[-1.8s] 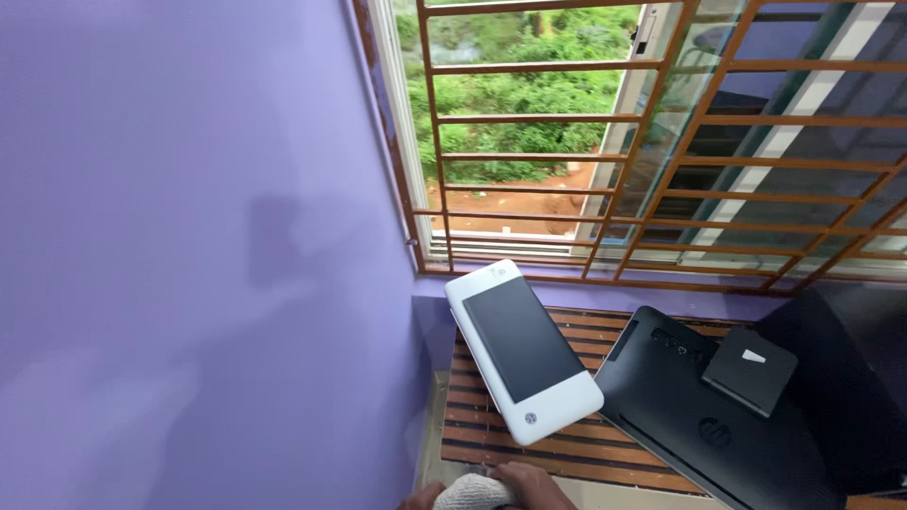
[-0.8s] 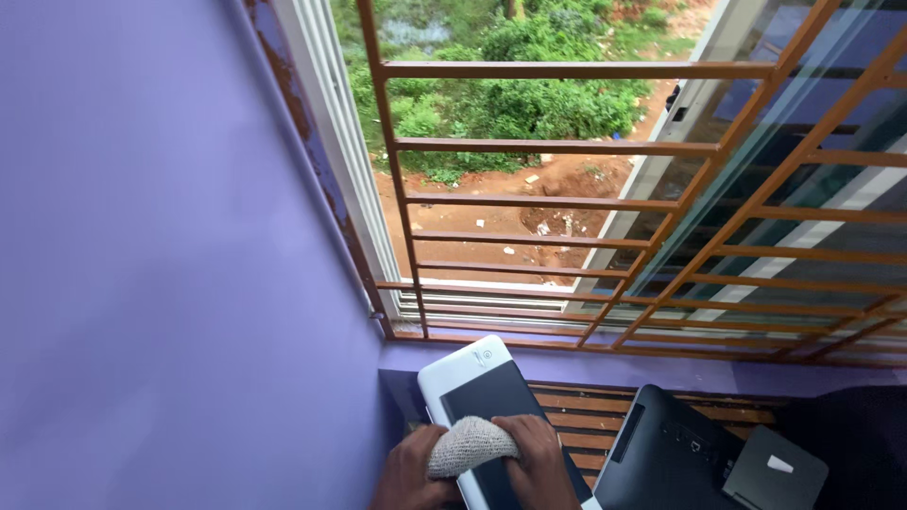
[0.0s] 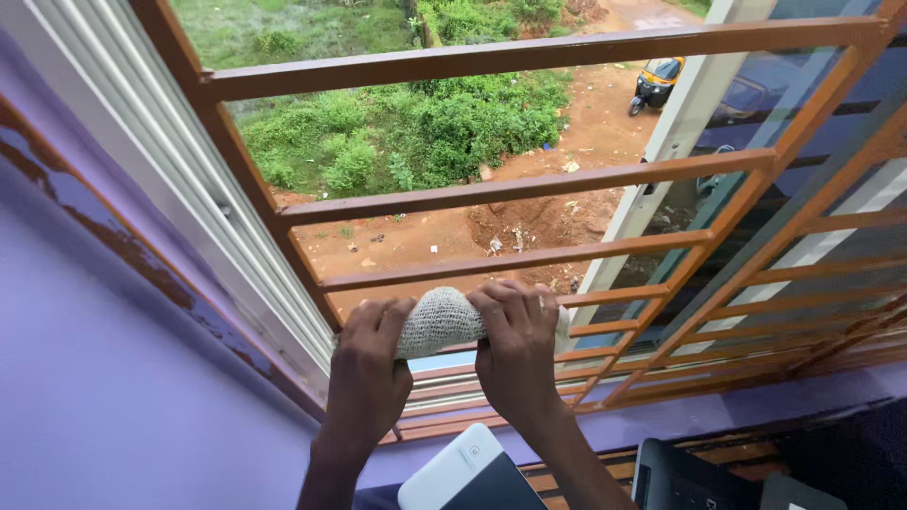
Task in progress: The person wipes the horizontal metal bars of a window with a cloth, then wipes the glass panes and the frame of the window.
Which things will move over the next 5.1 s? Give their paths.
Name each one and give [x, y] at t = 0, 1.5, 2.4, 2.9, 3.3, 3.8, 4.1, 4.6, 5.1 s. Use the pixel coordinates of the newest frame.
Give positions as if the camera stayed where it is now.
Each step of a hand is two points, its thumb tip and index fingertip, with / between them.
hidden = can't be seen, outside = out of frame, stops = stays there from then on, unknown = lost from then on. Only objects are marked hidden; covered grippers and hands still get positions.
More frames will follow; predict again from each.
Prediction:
white knitted cloth: [441, 320] [566, 302] [573, 298] [528, 299] [445, 320] [571, 300] [585, 297] [437, 318] [506, 316]
left hand: [394, 357]/[408, 301] [528, 325]/[527, 301] [540, 322]/[536, 291] [499, 322]/[496, 280] [428, 349]/[421, 310] [543, 313]/[537, 296] [555, 317]/[551, 297] [432, 330]/[422, 313] [484, 321]/[475, 307]
right hand: [491, 333]/[475, 294] [580, 291]/[608, 283] [577, 288]/[604, 278] [559, 322]/[557, 269] [471, 332]/[467, 299] [570, 286]/[595, 282] [585, 279]/[614, 283] [450, 321]/[467, 305] [519, 303]/[537, 298]

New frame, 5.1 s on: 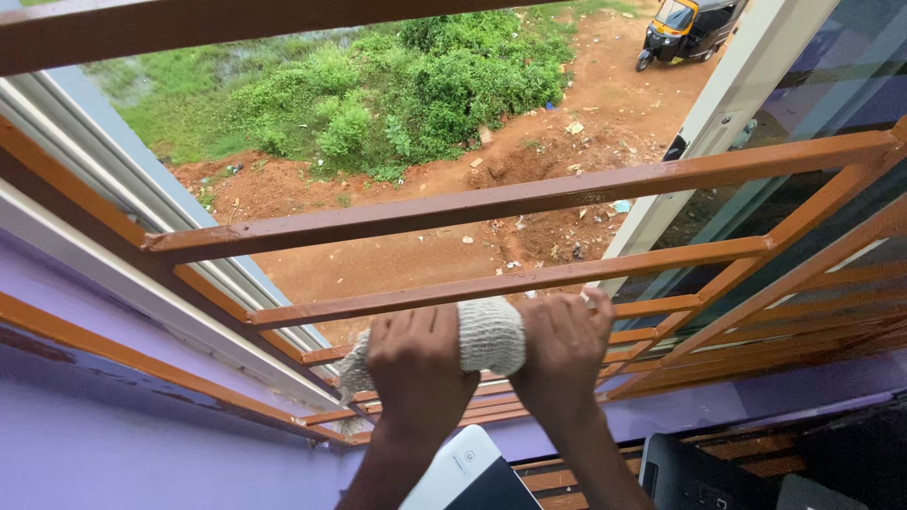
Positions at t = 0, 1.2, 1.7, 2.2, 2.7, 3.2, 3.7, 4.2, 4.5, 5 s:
white knitted cloth: [486, 334] [450, 390] [413, 373] [428, 362] [529, 344] [534, 340] [431, 359] [573, 332] [555, 335] [410, 365]
left hand: [461, 339]/[450, 326] [435, 397]/[420, 353] [387, 394]/[386, 348] [400, 390]/[402, 348] [492, 362]/[493, 354] [527, 371]/[513, 304] [408, 382]/[405, 353] [531, 354]/[534, 343] [517, 356]/[520, 341] [388, 383]/[389, 360]
right hand: [502, 317]/[522, 312] [469, 390]/[473, 347] [466, 375]/[439, 336] [470, 373]/[455, 336] [537, 332]/[561, 331] [537, 332]/[549, 316] [465, 353]/[462, 333] [572, 319]/[594, 321] [564, 324]/[581, 325] [424, 350]/[432, 347]

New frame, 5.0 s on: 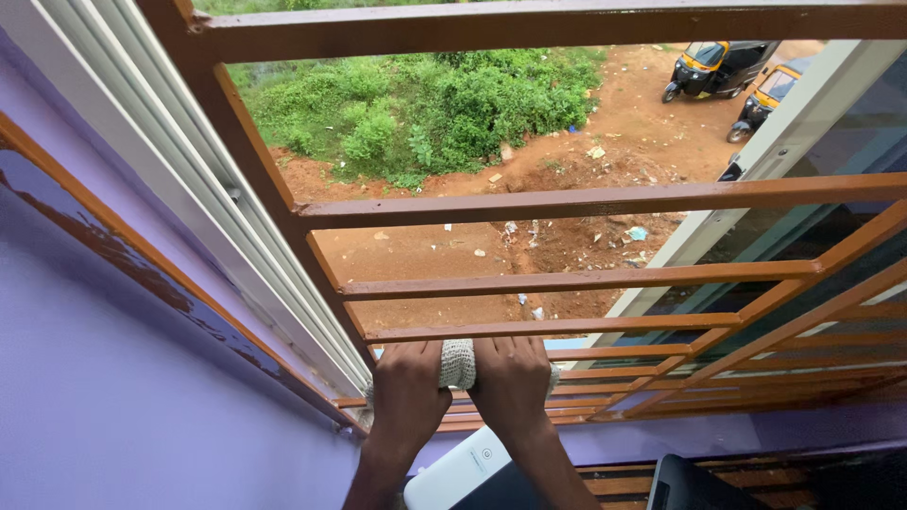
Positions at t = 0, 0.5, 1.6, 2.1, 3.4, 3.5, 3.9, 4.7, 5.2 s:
white knitted cloth: [458, 363] [583, 363] [451, 413] [474, 399] [517, 388] [550, 384] [605, 385] [457, 387] [590, 378]
left hand: [435, 378]/[439, 356] [552, 376]/[552, 365] [438, 422]/[442, 378] [440, 421]/[453, 378] [495, 392]/[495, 387] [525, 390]/[525, 386] [580, 388]/[583, 378] [446, 392]/[440, 391] [565, 384]/[565, 380]
right hand: [472, 350]/[481, 348] [578, 349]/[599, 347] [474, 413]/[471, 384] [486, 407]/[492, 373] [537, 381]/[542, 384] [559, 376]/[572, 382] [609, 368]/[620, 375] [473, 381]/[477, 377] [592, 369]/[604, 376]

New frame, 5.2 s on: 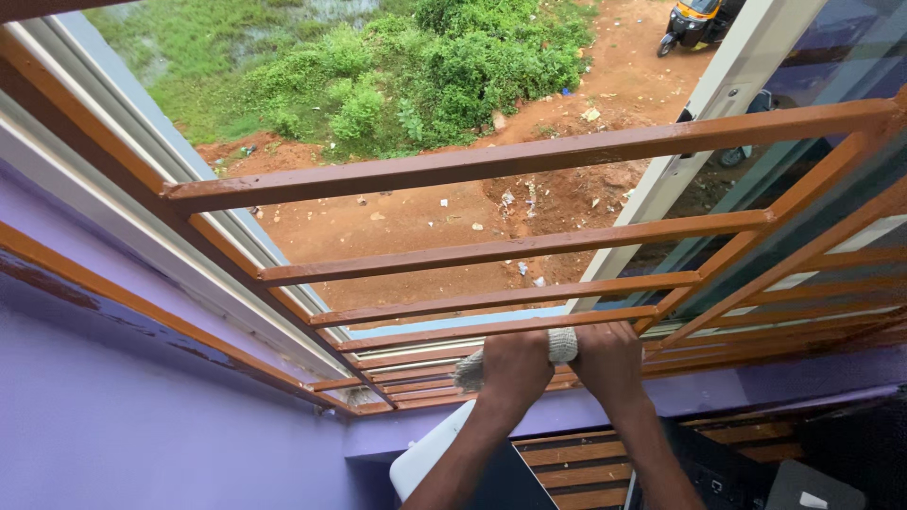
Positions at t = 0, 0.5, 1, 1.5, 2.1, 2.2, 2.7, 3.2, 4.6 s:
white knitted cloth: [560, 346] [524, 353] [419, 363] [552, 353] [466, 371] [433, 377] [429, 399] [439, 384] [553, 366]
left hand: [534, 353]/[534, 349] [506, 361]/[505, 356] [419, 361]/[412, 360] [530, 363]/[529, 356] [450, 379]/[452, 365] [421, 386]/[426, 365] [405, 416]/[408, 380] [415, 398]/[418, 373] [533, 378]/[539, 345]
right hand: [562, 336]/[573, 342] [534, 341]/[539, 330] [440, 357]/[440, 351] [560, 346]/[566, 346] [490, 371]/[487, 354] [460, 386]/[454, 360] [463, 399]/[447, 384] [459, 395]/[452, 366] [558, 382]/[570, 345]

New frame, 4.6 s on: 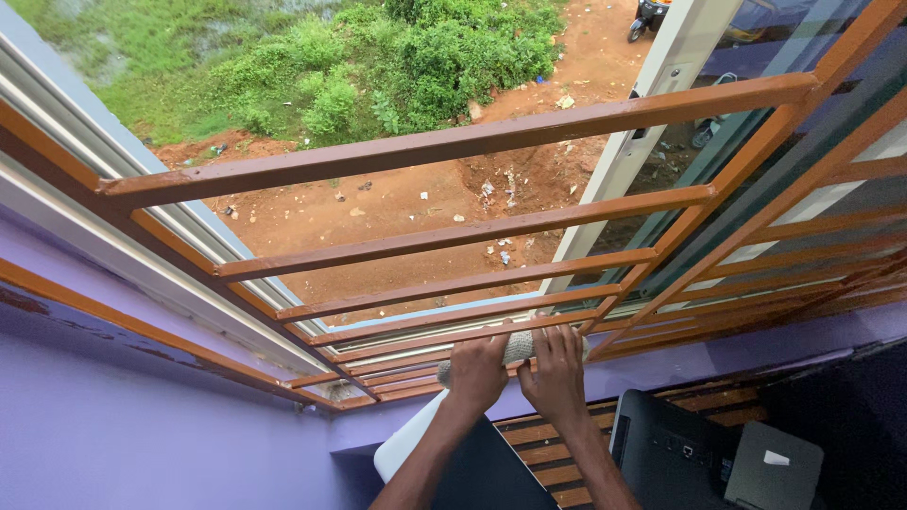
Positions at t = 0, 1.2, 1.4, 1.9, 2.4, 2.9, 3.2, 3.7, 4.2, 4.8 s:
white knitted cloth: [519, 346] [517, 349] [524, 348] [411, 366] [483, 359] [512, 356] [462, 405] [428, 388] [440, 379] [511, 358]
left hand: [501, 359]/[505, 326] [499, 354]/[498, 342] [503, 352]/[504, 346] [404, 370]/[399, 369] [468, 363]/[463, 351] [490, 372]/[493, 355] [436, 416]/[444, 384] [403, 398]/[407, 370] [423, 385]/[424, 376] [497, 363]/[495, 349]
right hand: [524, 360]/[533, 325] [532, 344]/[532, 339] [535, 342]/[539, 335] [431, 364]/[429, 354] [505, 355]/[504, 348] [534, 362]/[529, 340] [489, 401]/[475, 379] [450, 382]/[444, 371] [458, 377]/[455, 366] [523, 351]/[524, 342]

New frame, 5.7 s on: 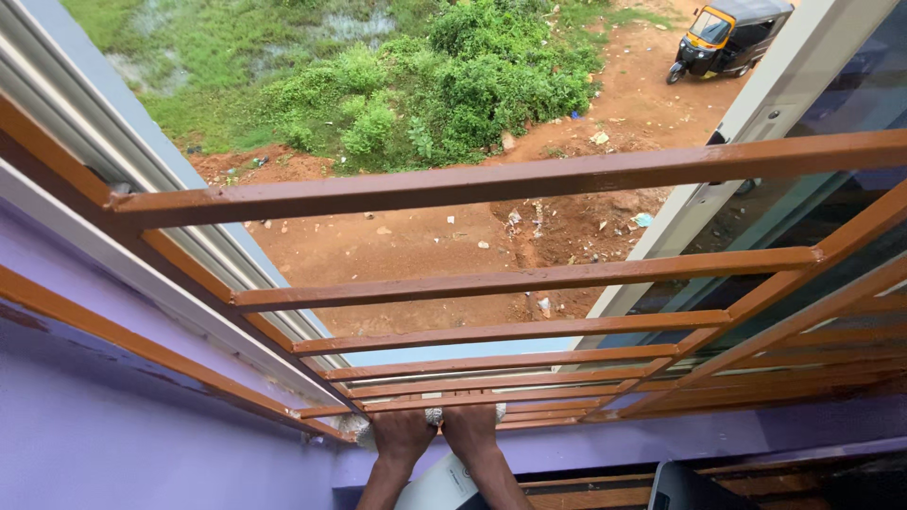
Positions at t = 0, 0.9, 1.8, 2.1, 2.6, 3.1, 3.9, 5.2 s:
white knitted cloth: [434, 414] [432, 409] [518, 403] [442, 411] [493, 405] [534, 396] [446, 453] [453, 424]
left hand: [428, 408]/[418, 402] [424, 406]/[417, 400] [498, 411]/[496, 397] [434, 414]/[427, 404] [478, 406]/[470, 394] [516, 408]/[511, 392] [424, 464]/[425, 435] [428, 440]/[429, 430]
right hand: [450, 408]/[448, 398] [453, 405]/[449, 398] [543, 402]/[540, 382] [467, 411]/[463, 388] [521, 398]/[516, 385] [552, 390]/[556, 372] [479, 456]/[460, 428] [480, 419]/[479, 418]

